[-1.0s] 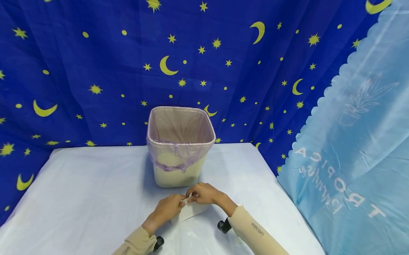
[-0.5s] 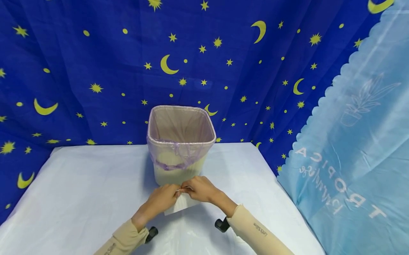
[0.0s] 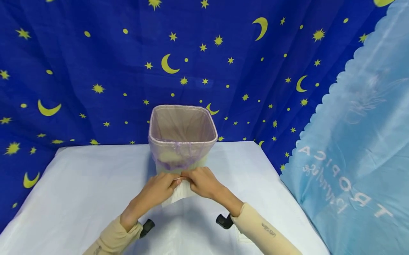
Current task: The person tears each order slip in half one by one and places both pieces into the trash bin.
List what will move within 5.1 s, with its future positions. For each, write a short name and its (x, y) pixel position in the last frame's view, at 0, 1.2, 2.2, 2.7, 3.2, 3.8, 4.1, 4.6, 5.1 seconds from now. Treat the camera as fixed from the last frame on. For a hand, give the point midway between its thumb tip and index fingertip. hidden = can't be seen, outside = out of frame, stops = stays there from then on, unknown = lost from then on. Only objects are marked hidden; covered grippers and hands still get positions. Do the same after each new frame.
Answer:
white paper order slip: (181, 191) (184, 182) (184, 186) (187, 191) (181, 188) stops
left hand: (176, 185) (179, 176) (173, 178) (174, 183) (181, 182) (176, 184) (177, 187) stops

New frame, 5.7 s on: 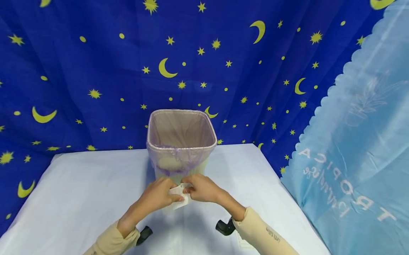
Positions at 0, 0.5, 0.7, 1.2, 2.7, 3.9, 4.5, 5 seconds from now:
white paper order slip: (181, 196) (178, 196) (179, 194) (184, 192) (185, 187) (192, 172) (197, 138) (195, 134)
torn half of white order slip: hidden hidden hidden hidden hidden (167, 179) (167, 143) (168, 135)
left hand: (177, 199) (175, 200) (177, 198) (180, 194) (181, 191) (164, 177) (168, 140) (164, 129)
right hand: (183, 192) (181, 194) (183, 192) (182, 193) (184, 189) (190, 168) (194, 135) (194, 128)

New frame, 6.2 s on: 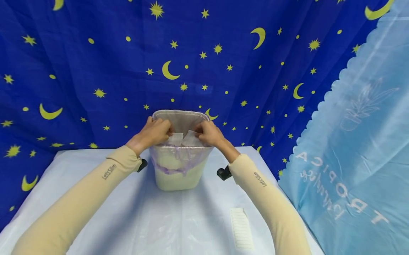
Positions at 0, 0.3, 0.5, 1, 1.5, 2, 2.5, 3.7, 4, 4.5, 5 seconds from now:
left hand: (168, 135) (167, 134) (167, 133) (168, 133) (170, 133) (152, 133) (144, 142) (182, 193) (197, 200) (222, 218) (232, 227)
right hand: (194, 135) (193, 134) (194, 135) (195, 134) (198, 132) (205, 134) (212, 137) (221, 172) (222, 181) (230, 195) (229, 208)

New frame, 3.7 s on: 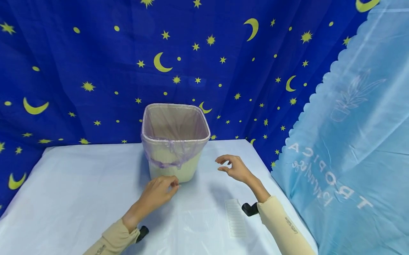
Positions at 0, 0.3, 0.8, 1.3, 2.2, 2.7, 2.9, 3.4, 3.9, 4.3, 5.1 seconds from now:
white paper order slip: (235, 218) (235, 218) (235, 218) (235, 218) (235, 221) (232, 223) (231, 223) (227, 224) (222, 221) (211, 214) (185, 209)
left hand: (177, 187) (192, 194) (217, 210) (226, 219) (226, 217) (223, 218) (222, 219) (220, 221) (217, 218) (204, 209) (180, 206)
right hand: (215, 165) (217, 175) (225, 187) (224, 200) (222, 210) (221, 212) (222, 212) (225, 214) (221, 210) (212, 204) (187, 200)

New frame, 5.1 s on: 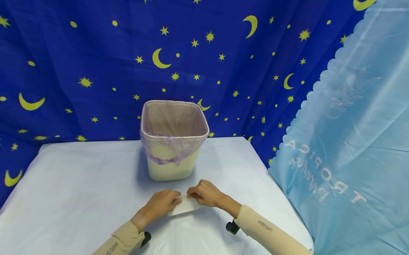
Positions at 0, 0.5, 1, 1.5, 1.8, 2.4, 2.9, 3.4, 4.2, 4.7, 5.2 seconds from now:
white paper order slip: (185, 205) (175, 194) (170, 186) (171, 183) (171, 182) (176, 183) (178, 184) (174, 186) (174, 184) (174, 185) (170, 186)
left hand: (179, 203) (173, 189) (167, 182) (167, 178) (164, 177) (162, 176) (160, 176) (167, 184) (170, 180) (168, 184) (167, 183)
right hand: (186, 197) (178, 188) (173, 178) (178, 175) (176, 174) (174, 175) (174, 174) (171, 178) (174, 177) (174, 178) (170, 182)

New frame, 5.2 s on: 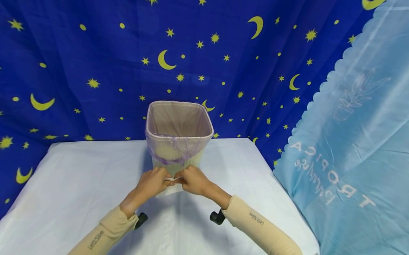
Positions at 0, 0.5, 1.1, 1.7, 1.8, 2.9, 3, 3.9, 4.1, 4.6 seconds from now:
white paper order slip: (174, 186) (177, 184) (176, 186) (176, 183) (176, 181) (178, 183) (177, 183) (180, 177) (180, 175) (182, 174)
left hand: (171, 183) (174, 181) (173, 187) (172, 185) (171, 185) (175, 183) (176, 185) (176, 179) (177, 178) (179, 175)
right hand: (174, 182) (176, 179) (177, 183) (176, 182) (176, 180) (177, 185) (179, 186) (181, 178) stops

